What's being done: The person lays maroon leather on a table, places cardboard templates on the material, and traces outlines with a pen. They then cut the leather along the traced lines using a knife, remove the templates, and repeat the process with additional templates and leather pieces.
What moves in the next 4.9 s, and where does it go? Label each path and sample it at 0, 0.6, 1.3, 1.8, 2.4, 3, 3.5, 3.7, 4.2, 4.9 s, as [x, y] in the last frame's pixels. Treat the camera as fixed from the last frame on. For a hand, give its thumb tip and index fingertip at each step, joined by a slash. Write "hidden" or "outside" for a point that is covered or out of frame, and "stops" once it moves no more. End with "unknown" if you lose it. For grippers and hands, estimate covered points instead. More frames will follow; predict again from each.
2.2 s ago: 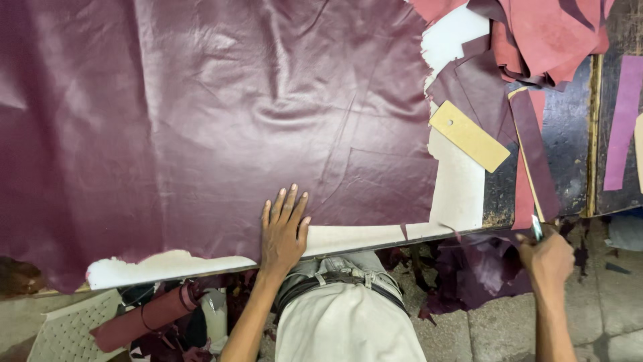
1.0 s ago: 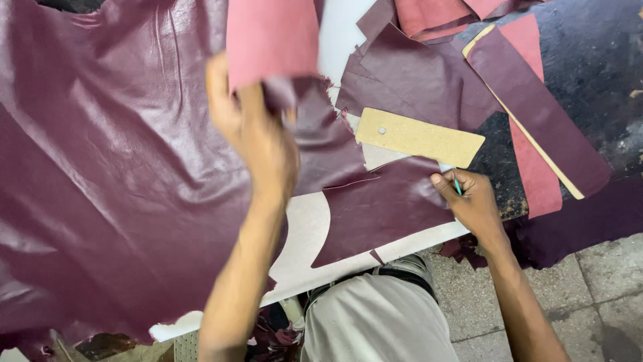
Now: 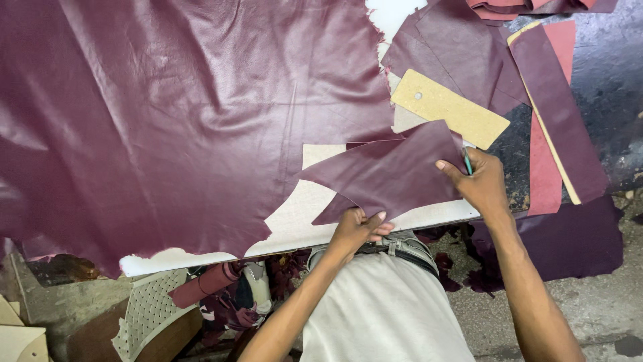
large maroon leather hide: [186, 121] [186, 121] [186, 121] [177, 109] [151, 140] [165, 146] [161, 153] [164, 156] [158, 159] [154, 164]
teal-handled knife: [468, 163] [565, 31] [510, 132] [403, 71] [291, 30] hidden hidden hidden [323, 67] [390, 104]
curved maroon leather panel: [337, 209] [469, 82] outside hidden hidden hidden hidden hidden hidden hidden
maroon leather panel with pink back: [392, 173] [470, 76] outside hidden hidden hidden hidden hidden hidden hidden
left hand: [381, 213]/[385, 216] [321, 240]/[292, 217] [325, 245]/[297, 222] [337, 243]/[311, 205] [142, 264]/[148, 262] [72, 239]/[68, 241] [73, 235]/[71, 236] [78, 236]/[77, 238] [99, 244]/[101, 254] [170, 242]/[168, 252]
right hand: [441, 164]/[461, 174] [522, 12]/[525, 20] [496, 110]/[482, 112] [376, 86]/[402, 86] [274, 44]/[287, 44] [268, 35]/[292, 30] [298, 73]/[317, 67] [300, 83]/[318, 77] [313, 89]/[329, 87] [363, 115]/[386, 116]

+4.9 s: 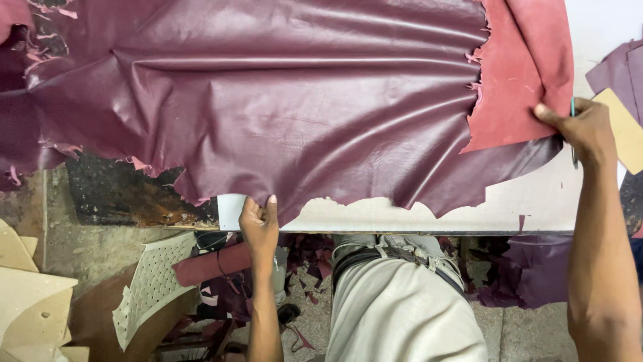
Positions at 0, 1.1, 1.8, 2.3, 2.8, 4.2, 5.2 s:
large maroon leather hide: [301, 101] [322, 97] [359, 96] [402, 65] [402, 65] [367, 112] [346, 129]
teal-handled knife: [574, 109] [595, 138] [598, 143] [586, 146] [574, 155] [599, 121] [627, 274]
notched cardboard template: hidden hidden hidden hidden outside [290, 332] [623, 169]
left hand: [274, 196]/[269, 208] [320, 170]/[290, 150] [452, 192]/[457, 158] outside outside outside [478, 194]/[467, 159]
right hand: [536, 113]/[553, 120] [570, 126]/[573, 139] [589, 134]/[570, 143] [575, 136]/[561, 146] [572, 139]/[550, 149] [596, 109]/[588, 97] outside

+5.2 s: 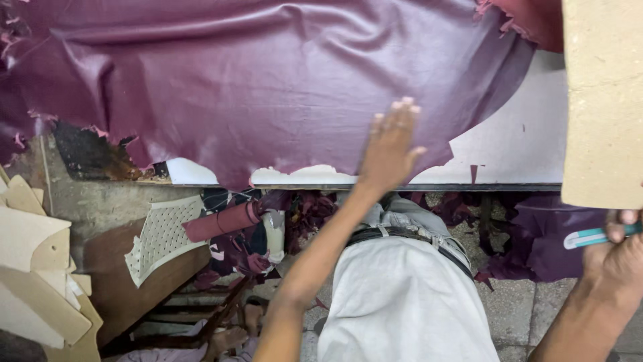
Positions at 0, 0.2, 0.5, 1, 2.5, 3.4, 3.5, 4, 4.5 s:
teal-handled knife: [598, 236] [576, 188] [545, 120] [501, 112] [466, 169] [460, 175] stops
notched cardboard template: [605, 106] [532, 107] [449, 108] [412, 117] [368, 134] [374, 136] [375, 135] [374, 135] [370, 134]
left hand: [421, 147]/[407, 107] [439, 156]/[437, 117] [323, 153]/[285, 124] [311, 167]/[305, 152] [307, 171]/[300, 154] stops

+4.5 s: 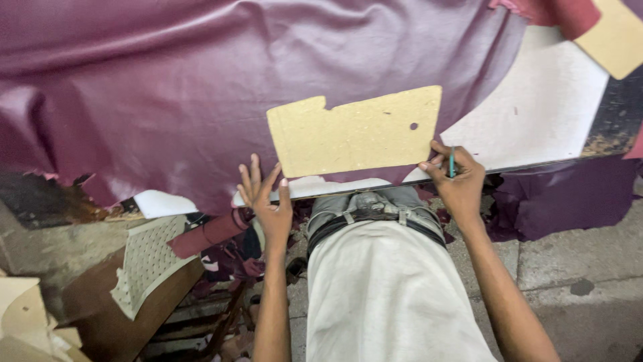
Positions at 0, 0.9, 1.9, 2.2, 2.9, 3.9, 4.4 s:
teal-handled knife: [451, 163] [450, 101] [526, 159] [414, 119] hidden [339, 107] [341, 116]
left hand: [287, 181]/[281, 165] [417, 156]/[426, 99] [350, 154]/[320, 119] [353, 162]/[305, 112] [351, 159]/[332, 121] [327, 151]/[335, 111] [326, 149]/[323, 108]
right hand: [423, 166]/[430, 157] [448, 107]/[455, 89] [537, 167]/[530, 157] [421, 131]/[414, 117] [309, 116]/[289, 98] [341, 119]/[345, 109] [345, 130]/[345, 117]

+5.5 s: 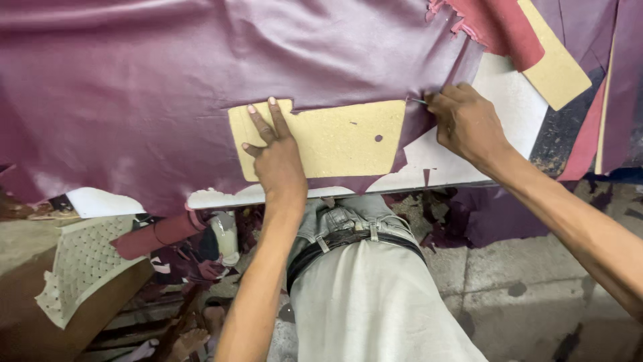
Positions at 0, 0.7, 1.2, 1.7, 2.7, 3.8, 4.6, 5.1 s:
teal-handled knife: [420, 101] [232, 125] hidden hidden hidden [405, 151] [501, 152] hidden
notched cardboard template: [320, 139] [320, 139] [320, 139] [320, 139] [320, 139] [328, 132] [422, 111] hidden
notched leather panel with pink back: hidden hidden hidden hidden hidden [331, 131] [466, 159] hidden
left hand: [270, 153]/[265, 101] [292, 138]/[291, 115] [291, 151]/[289, 121] [289, 150]/[285, 112] [291, 134]/[283, 112] [268, 131]/[241, 118] [446, 257]/[442, 259] [318, 180]/[316, 172]
right hand: [441, 116]/[431, 104] [234, 136]/[235, 122] [239, 147]/[238, 142] [289, 202]/[280, 184] [429, 187]/[403, 157] [381, 164]/[390, 145] [469, 159]/[468, 152] unknown

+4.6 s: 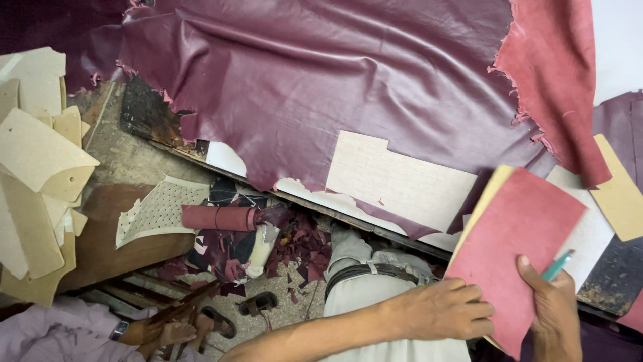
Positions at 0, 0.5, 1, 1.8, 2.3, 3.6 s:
large maroon leather hide: [342, 75] [342, 75] [342, 75] [258, 43] [310, 50] [308, 13]
teal-handled knife: [556, 266] hidden hidden hidden [508, 25] hidden
thin maroon leather scrap: [404, 223] [409, 227] [393, 237] hidden hidden hidden
left hand: [474, 325]/[469, 324] [380, 218]/[382, 210] [310, 195]/[309, 190] [294, 173]/[300, 164] outside outside

